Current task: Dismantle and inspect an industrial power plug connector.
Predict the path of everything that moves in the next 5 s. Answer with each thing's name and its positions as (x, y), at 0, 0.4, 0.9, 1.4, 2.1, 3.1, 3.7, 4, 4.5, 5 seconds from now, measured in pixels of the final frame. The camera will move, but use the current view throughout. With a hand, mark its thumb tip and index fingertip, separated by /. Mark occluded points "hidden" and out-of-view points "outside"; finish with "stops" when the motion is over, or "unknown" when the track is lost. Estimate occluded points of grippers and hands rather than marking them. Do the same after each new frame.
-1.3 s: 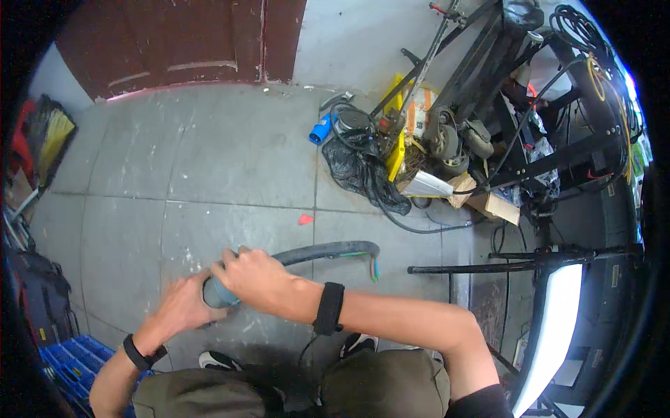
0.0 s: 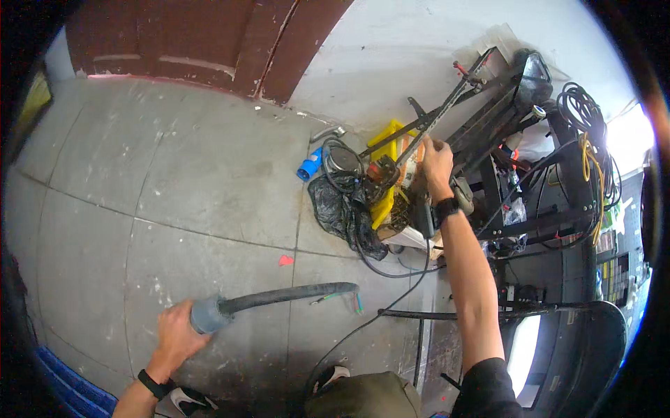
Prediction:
gray industrial plug with thick black cable: (213, 313) (213, 324) (218, 329) (217, 328) (219, 329) (186, 301) (196, 239) (160, 250) (163, 242) (160, 251)
left hand: (208, 328)/(196, 313) (210, 335)/(199, 319) (211, 341)/(202, 320) (211, 339)/(202, 318) (209, 340)/(204, 319) (189, 317)/(173, 292) (200, 264)/(183, 230) (186, 268)/(179, 239) (238, 284)/(235, 257) (175, 265)/(161, 242)
right hand: (424, 135)/(431, 143) (417, 124)/(423, 129) (418, 131)/(420, 129) (421, 132)/(421, 130) (424, 135)/(432, 134) (201, 310)/(202, 286) (207, 233)/(205, 227) (191, 237)/(186, 226) (187, 237)/(196, 227) (169, 221)/(173, 214)

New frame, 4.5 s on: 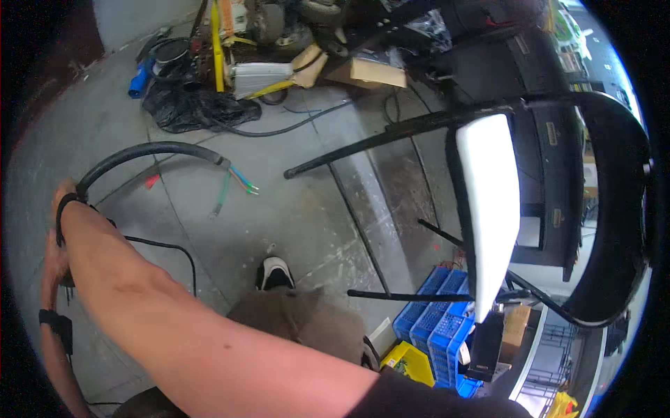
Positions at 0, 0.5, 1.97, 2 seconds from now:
gray industrial plug with thick black cable: (65, 242) (73, 251) (92, 234) (92, 231)
left hand: (131, 229)/(122, 206) (80, 252)/(68, 243) (97, 258)/(90, 242) (97, 257)/(90, 240)
right hand: (80, 222)/(85, 207) (67, 222)/(70, 213) (104, 219)/(91, 213) (102, 218)/(91, 213)

